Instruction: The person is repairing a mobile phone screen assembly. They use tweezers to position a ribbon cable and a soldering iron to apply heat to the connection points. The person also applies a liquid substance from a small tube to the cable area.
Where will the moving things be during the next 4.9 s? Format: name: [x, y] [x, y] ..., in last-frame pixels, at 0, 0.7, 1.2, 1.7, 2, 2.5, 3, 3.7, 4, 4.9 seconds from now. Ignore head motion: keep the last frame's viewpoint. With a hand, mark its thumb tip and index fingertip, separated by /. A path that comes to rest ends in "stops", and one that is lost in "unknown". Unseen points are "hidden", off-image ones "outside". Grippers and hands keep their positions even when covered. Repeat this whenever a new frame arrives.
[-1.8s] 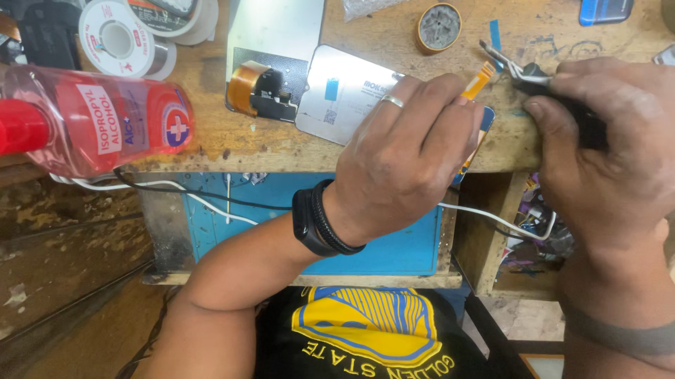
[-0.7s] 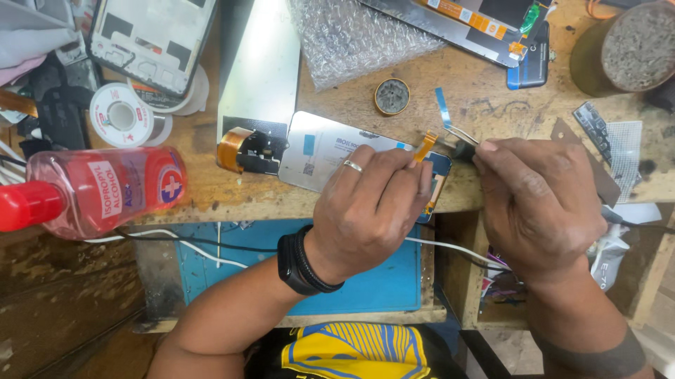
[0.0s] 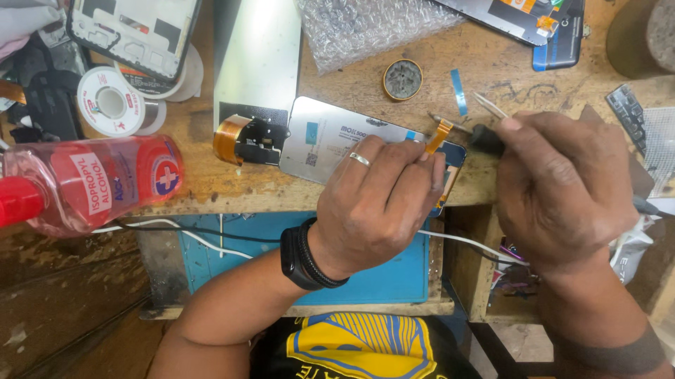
metal tweezers: [504, 117] [513, 119] [493, 133] [482, 141] stops
right hand: [520, 135]/[506, 124] [516, 137]/[503, 137] [513, 144]/[504, 142] [513, 154]/[496, 144] [509, 152]/[493, 144] [503, 148]/[492, 144] stops

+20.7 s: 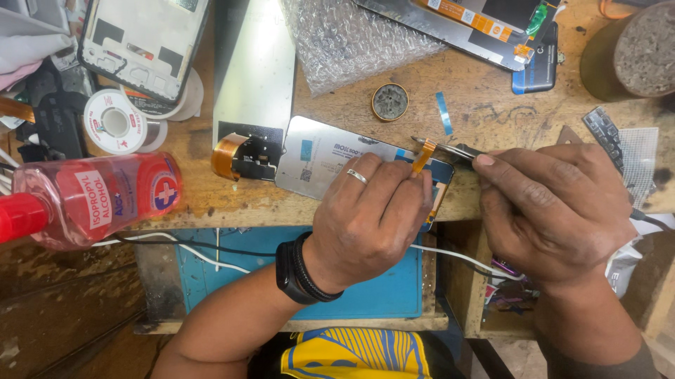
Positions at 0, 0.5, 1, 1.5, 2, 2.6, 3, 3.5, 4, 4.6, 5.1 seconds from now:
metal tweezers: [470, 157] [472, 158] [472, 155] [471, 156] [472, 156] [472, 157] [472, 157] [470, 157] [476, 150] [496, 126] [545, 69]
left hand: [424, 175]/[411, 185] [425, 175]/[411, 184] [424, 176]/[411, 183] [424, 178]/[410, 184] [424, 177]/[411, 184] [424, 178]/[411, 185] [424, 179]/[410, 186] [422, 177]/[409, 187] [422, 178]/[409, 185] [423, 180]/[404, 191] [421, 182]/[401, 200]
right hand: [496, 170]/[483, 157] [497, 166]/[483, 158] [498, 164]/[486, 155] [493, 163]/[485, 155] [492, 163]/[487, 154] [489, 161]/[486, 152] [489, 161]/[485, 152] [488, 158]/[485, 153] [493, 155]/[490, 147] [513, 144]/[508, 136] [536, 114]/[525, 100]

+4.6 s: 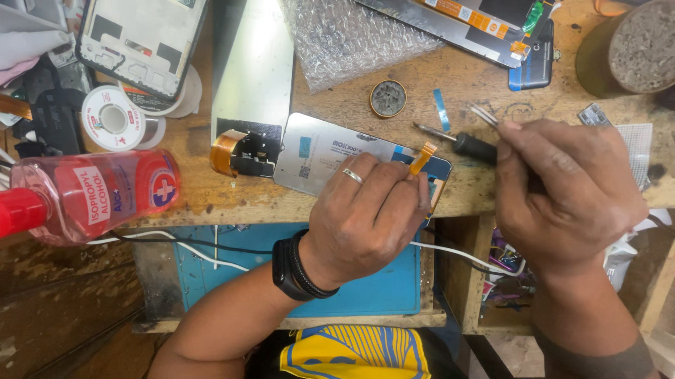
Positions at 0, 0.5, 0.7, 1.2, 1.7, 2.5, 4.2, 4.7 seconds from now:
metal tweezers: [496, 123] [544, 65] [516, 129] [518, 132] [550, 114] [554, 150] hidden [616, 136]
dark-handled soldering iron: [485, 153] [485, 153] [485, 153] [501, 164] [579, 152] [542, 115] stops
left hand: [423, 178]/[404, 189] [421, 180]/[401, 198] [420, 180]/[402, 198] [418, 182]/[401, 197] [421, 196]/[410, 193] [407, 219]/[390, 199] unknown
right hand: [513, 141]/[508, 133] [536, 111]/[525, 97] [507, 140]/[489, 132] [486, 161]/[498, 138] [527, 123]/[527, 110] [537, 160]/[533, 154] [635, 177]/[673, 180] [595, 157]/[614, 124]

